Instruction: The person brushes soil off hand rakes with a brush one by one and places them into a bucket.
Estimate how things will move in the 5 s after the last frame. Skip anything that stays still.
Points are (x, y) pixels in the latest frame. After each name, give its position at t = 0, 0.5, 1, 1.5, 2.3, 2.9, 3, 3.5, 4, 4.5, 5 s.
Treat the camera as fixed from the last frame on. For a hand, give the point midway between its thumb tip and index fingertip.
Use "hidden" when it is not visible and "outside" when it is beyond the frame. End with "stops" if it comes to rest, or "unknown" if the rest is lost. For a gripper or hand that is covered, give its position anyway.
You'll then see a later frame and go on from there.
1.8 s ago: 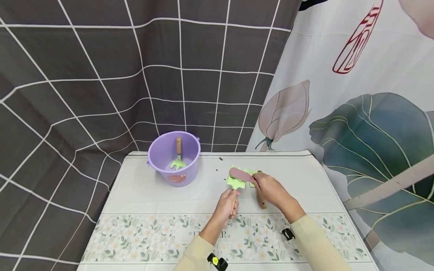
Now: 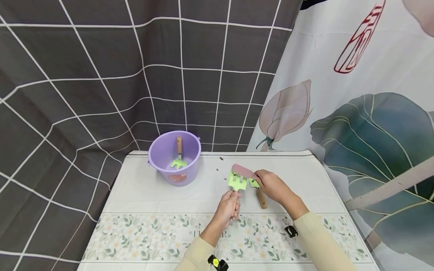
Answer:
pink brush: (250, 174) (249, 177) (254, 169) (244, 182) (250, 170) (244, 182) (245, 179) (250, 173) (256, 170) (250, 181) (261, 172)
right hand: (257, 179) (256, 183) (260, 173) (251, 186) (257, 174) (252, 186) (253, 184) (256, 177) (262, 173) (257, 186) (268, 178)

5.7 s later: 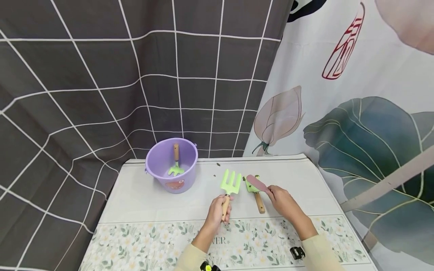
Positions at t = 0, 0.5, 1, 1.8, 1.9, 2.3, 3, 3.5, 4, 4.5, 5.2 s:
pink brush: (264, 188) (266, 196) (266, 199) (268, 200) (269, 202) (272, 206) (276, 203) stops
green hand rake with wooden handle: (228, 195) (220, 191) (209, 181) (182, 167) (178, 167) (167, 163) (161, 159) (163, 159) (165, 168) (167, 168) (174, 162)
left hand: (232, 200) (224, 196) (211, 185) (183, 174) (180, 172) (167, 168) (159, 162) (161, 158) (163, 162) (168, 163) (174, 156)
right hand: (270, 193) (272, 201) (272, 204) (275, 206) (276, 208) (279, 211) (284, 210) stops

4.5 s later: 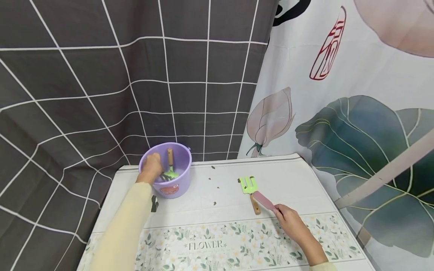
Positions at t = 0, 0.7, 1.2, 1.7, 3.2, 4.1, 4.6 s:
pink brush: (270, 205) (271, 206) (272, 206) (276, 202) (285, 193) (285, 198) (283, 201)
green hand rake with wooden handle: (161, 172) (168, 166) stops
left hand: (162, 167) (168, 161) (168, 161) (165, 148) (199, 162) (231, 184) (248, 199)
right hand: (277, 211) (278, 211) (279, 211) (283, 208) (292, 199) (293, 204) (291, 206)

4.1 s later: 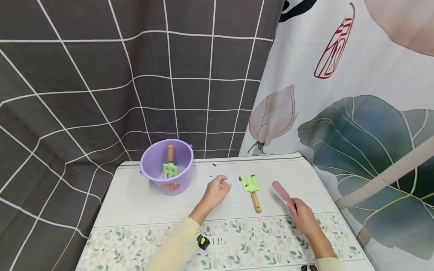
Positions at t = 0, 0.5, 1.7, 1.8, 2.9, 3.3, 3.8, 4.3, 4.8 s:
pink brush: (287, 197) (285, 200) (282, 204) (282, 204) (280, 205) (276, 202) (268, 197) (258, 192) (253, 189)
green hand rake with wooden handle: (253, 193) (253, 193) (254, 192) (254, 192) (250, 193) (247, 192) (241, 194) (230, 194) (225, 195)
left hand: (232, 183) (249, 198) (261, 204) (261, 205) (253, 201) (251, 202) (246, 205) (234, 204) (230, 206)
right hand: (294, 203) (293, 206) (289, 208) (289, 209) (288, 208) (284, 204) (275, 200) (265, 195) (260, 191)

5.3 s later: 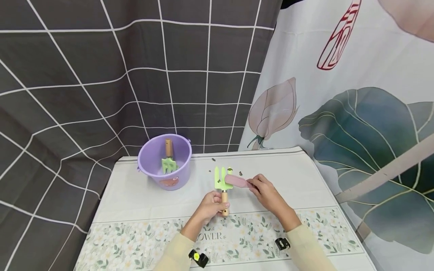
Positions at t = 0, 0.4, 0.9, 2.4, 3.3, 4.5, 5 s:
pink brush: (244, 184) (242, 184) (244, 177) (243, 177) (243, 182) (244, 172) (248, 168)
right hand: (251, 186) (249, 185) (251, 179) (250, 178) (250, 184) (250, 174) (254, 171)

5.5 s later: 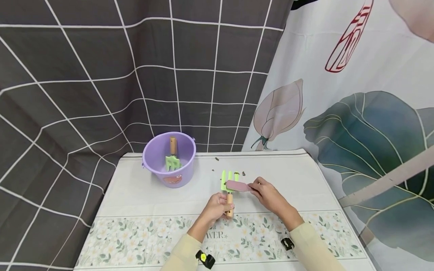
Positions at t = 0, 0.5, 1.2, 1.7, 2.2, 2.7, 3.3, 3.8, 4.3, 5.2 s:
pink brush: (245, 187) (246, 180) (247, 173) (248, 181) (247, 189) (248, 183) (250, 174) (253, 170) (248, 186) (249, 177)
right hand: (252, 189) (253, 183) (254, 175) (254, 184) (253, 191) (254, 184) (257, 177) (259, 173) (254, 187) (255, 179)

